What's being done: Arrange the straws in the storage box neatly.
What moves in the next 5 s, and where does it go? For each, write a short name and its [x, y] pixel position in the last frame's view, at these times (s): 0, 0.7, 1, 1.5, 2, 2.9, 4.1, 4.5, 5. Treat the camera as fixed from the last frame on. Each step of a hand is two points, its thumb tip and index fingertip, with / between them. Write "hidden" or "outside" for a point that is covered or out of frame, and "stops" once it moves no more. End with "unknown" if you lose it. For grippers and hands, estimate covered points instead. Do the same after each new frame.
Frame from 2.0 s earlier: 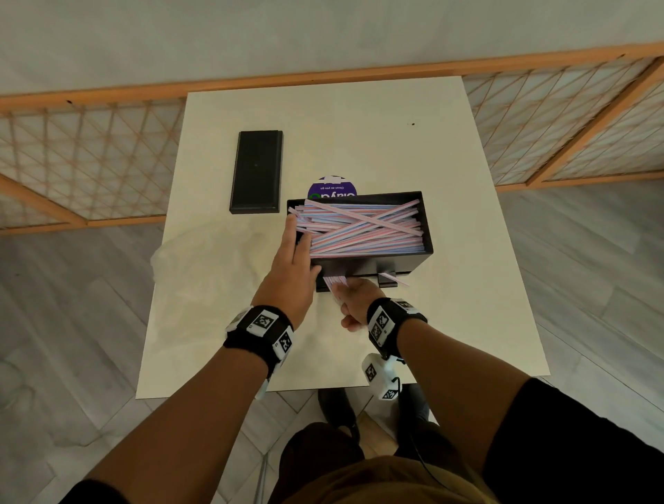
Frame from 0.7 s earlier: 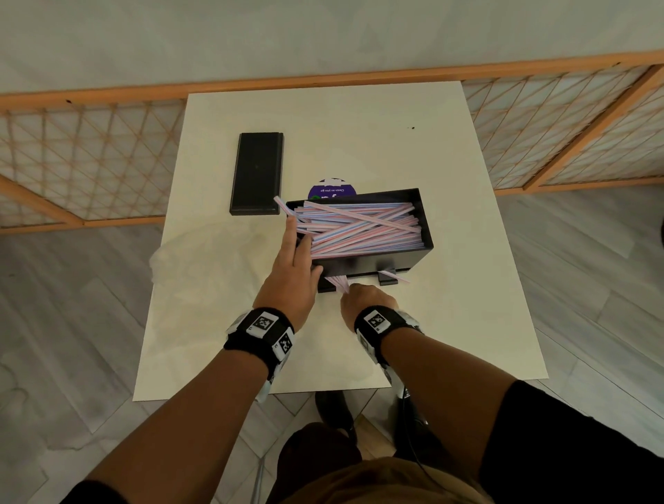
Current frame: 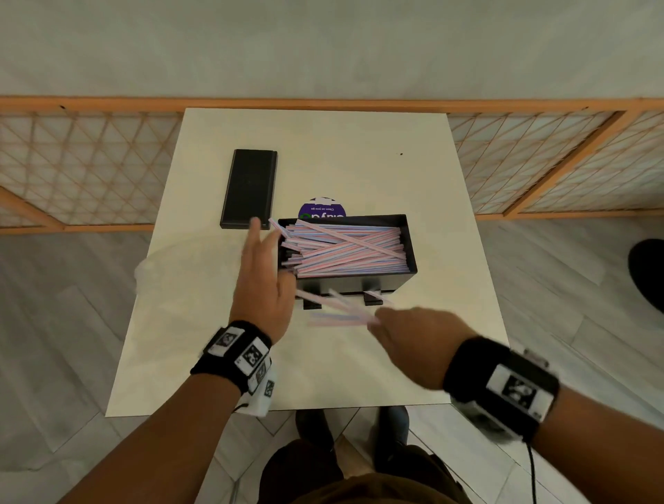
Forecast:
pile of pink and blue straws: [344, 248] [344, 248] [344, 248] [344, 248] [344, 248] [344, 248] [342, 251] [332, 241] [330, 239]
small bunch of straws: [342, 311] [314, 202] [312, 227] hidden hidden hidden hidden hidden hidden
single striped straw: [280, 229] [277, 231] [206, 204] [313, 239] hidden hidden hidden hidden hidden
single striped straw: [378, 296] [378, 296] [378, 296] [378, 296] [378, 293] [410, 317] hidden hidden hidden
left hand: [283, 268]/[279, 232] [257, 215]/[265, 212] [126, 174]/[132, 169] [253, 214]/[259, 213] [285, 224]/[254, 205] [339, 276]/[312, 229] [345, 285]/[318, 227] [350, 282]/[329, 238] [305, 243]/[289, 227]
right hand: [372, 324]/[384, 335] [334, 219]/[348, 224] [360, 242]/[361, 238] [379, 252]/[390, 241] [393, 300]/[401, 304] [456, 328]/[459, 338] [340, 268]/[354, 246] [340, 261]/[351, 242] [346, 265]/[348, 244]

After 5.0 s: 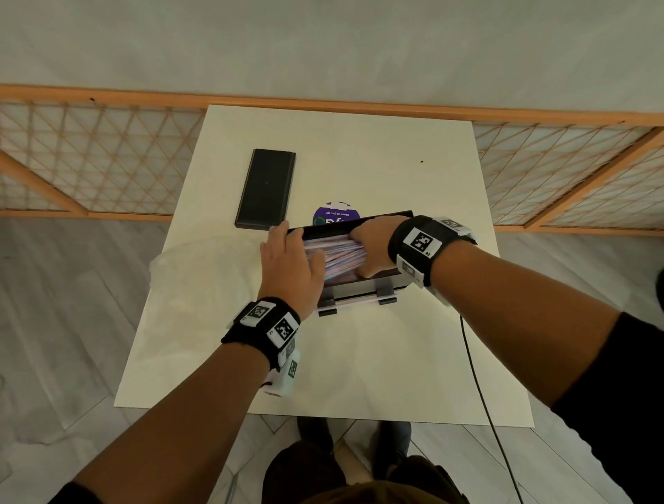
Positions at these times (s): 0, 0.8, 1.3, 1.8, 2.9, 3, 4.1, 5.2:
black storage box: [353, 260] [352, 262] [353, 264] [357, 266] [364, 263] [362, 263] [361, 267] [361, 272]
pile of pink and blue straws: [343, 257] [336, 261] [333, 261] [339, 251] [379, 255] [381, 257] [381, 259] [370, 268]
left hand: [318, 250]/[303, 233] [287, 240]/[286, 233] [296, 244]/[296, 241] [288, 228]/[290, 232] [313, 262]/[318, 246] [321, 263]/[320, 245] [340, 281]/[337, 239] [314, 259]/[303, 265]
right hand: [358, 275]/[361, 253] [359, 278]/[363, 254] [358, 281]/[355, 254] [367, 269]/[361, 238] [433, 234]/[425, 217] [430, 238]/[419, 228] [402, 266]/[389, 250] [384, 278]/[389, 266]

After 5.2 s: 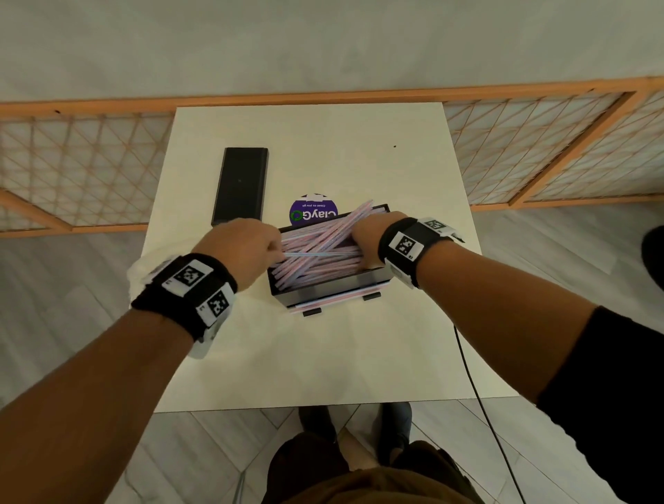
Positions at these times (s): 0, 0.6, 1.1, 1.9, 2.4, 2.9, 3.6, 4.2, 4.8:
pile of pink and blue straws: [324, 253] [328, 253] [329, 258] [333, 251] [340, 251] [340, 245] [340, 245] [315, 256] [307, 275]
left hand: [283, 251]/[272, 258] [301, 273]/[283, 256] [294, 236]/[291, 229] [329, 263]/[308, 251] [329, 252]/[297, 246] [322, 242]/[277, 244] [323, 244]/[273, 243] [249, 243]/[257, 240] [253, 267]/[259, 273]
right hand: [358, 264]/[362, 252] [364, 233]/[360, 225] [338, 224]/[323, 212] [368, 230]/[366, 232] [380, 237]/[376, 233] [377, 233]/[373, 230] [384, 245]/[375, 242] [361, 240]/[347, 235] [278, 281]/[275, 282]

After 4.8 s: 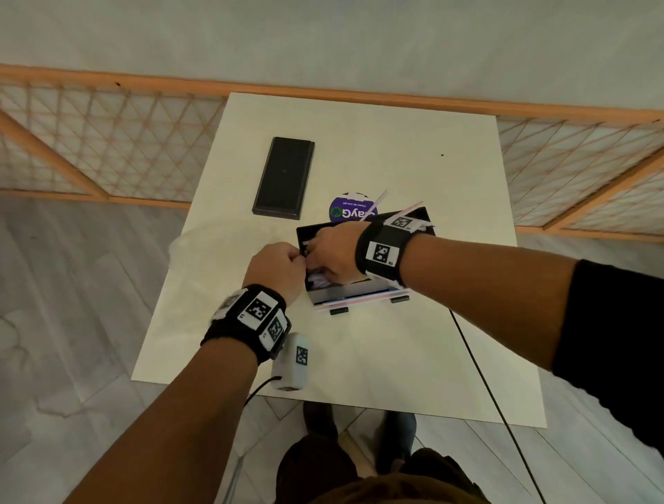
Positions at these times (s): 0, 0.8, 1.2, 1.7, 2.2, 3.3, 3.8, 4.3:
black storage box: [365, 262] [363, 255] [363, 254] [372, 252] [373, 251] [372, 255] stops
pile of pink and blue straws: [348, 272] [361, 253] [372, 251] [381, 246] [375, 246] [375, 253] stops
few pink straws: [363, 299] [363, 299] [363, 299] [363, 299] [382, 298] [388, 299] [398, 264] hidden
left hand: [298, 257]/[302, 264] [343, 245]/[329, 238] [360, 260]/[353, 251] [379, 276]/[376, 269] [367, 280]/[367, 283] [371, 283]/[365, 262] [333, 301]/[325, 326] [339, 300]/[331, 322]
right hand: [321, 274]/[316, 275] [383, 244]/[379, 246] [399, 242]/[400, 248] [466, 273]/[465, 279] [406, 299]/[413, 305] [429, 296]/[428, 301] [469, 253]/[462, 254] [441, 233]/[434, 230]

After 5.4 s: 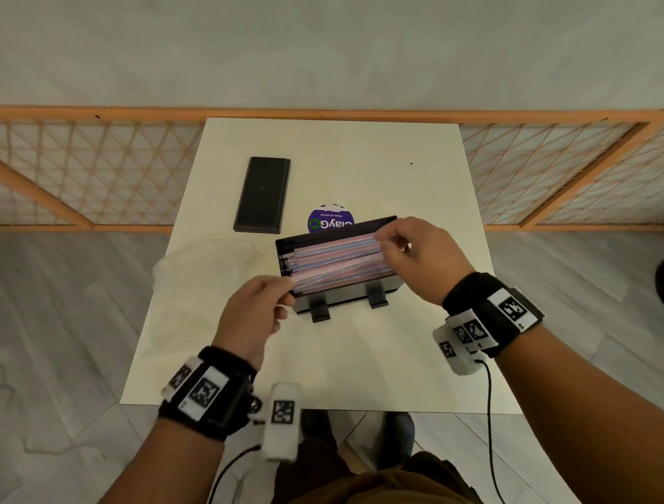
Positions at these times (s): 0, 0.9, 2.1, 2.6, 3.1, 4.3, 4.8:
black storage box: [342, 265] [348, 272] [352, 273] [351, 272] [351, 273] [355, 273] [357, 271]
pile of pink and blue straws: [337, 261] [335, 269] [341, 270] [335, 272] [332, 273] [354, 268] [354, 268]
left hand: [287, 285]/[288, 290] [285, 261]/[288, 241] [290, 272]/[288, 251] [290, 275]/[287, 265] [288, 276]/[285, 265] [290, 276]/[287, 278] unknown
right hand: [387, 242]/[378, 239] [359, 268]/[358, 259] [376, 266]/[371, 259] [357, 266]/[352, 258] [360, 277]/[352, 268] [403, 341]/[394, 327] unknown

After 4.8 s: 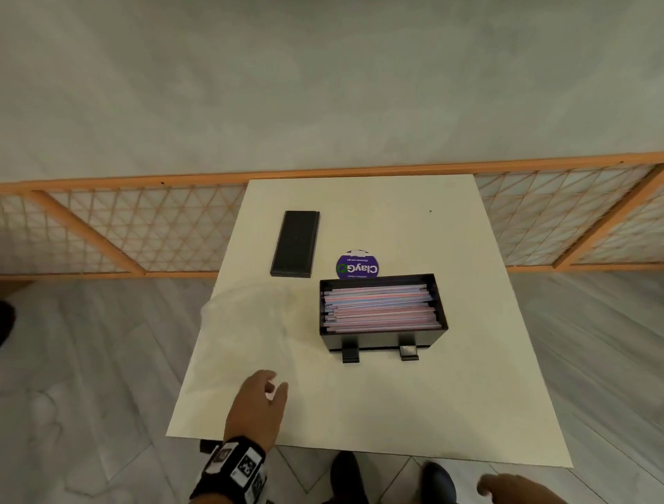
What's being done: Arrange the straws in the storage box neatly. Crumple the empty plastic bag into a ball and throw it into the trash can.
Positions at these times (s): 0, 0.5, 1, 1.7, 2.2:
clear plastic bag: [251, 327] [258, 343] [264, 358] [244, 335] [218, 331]

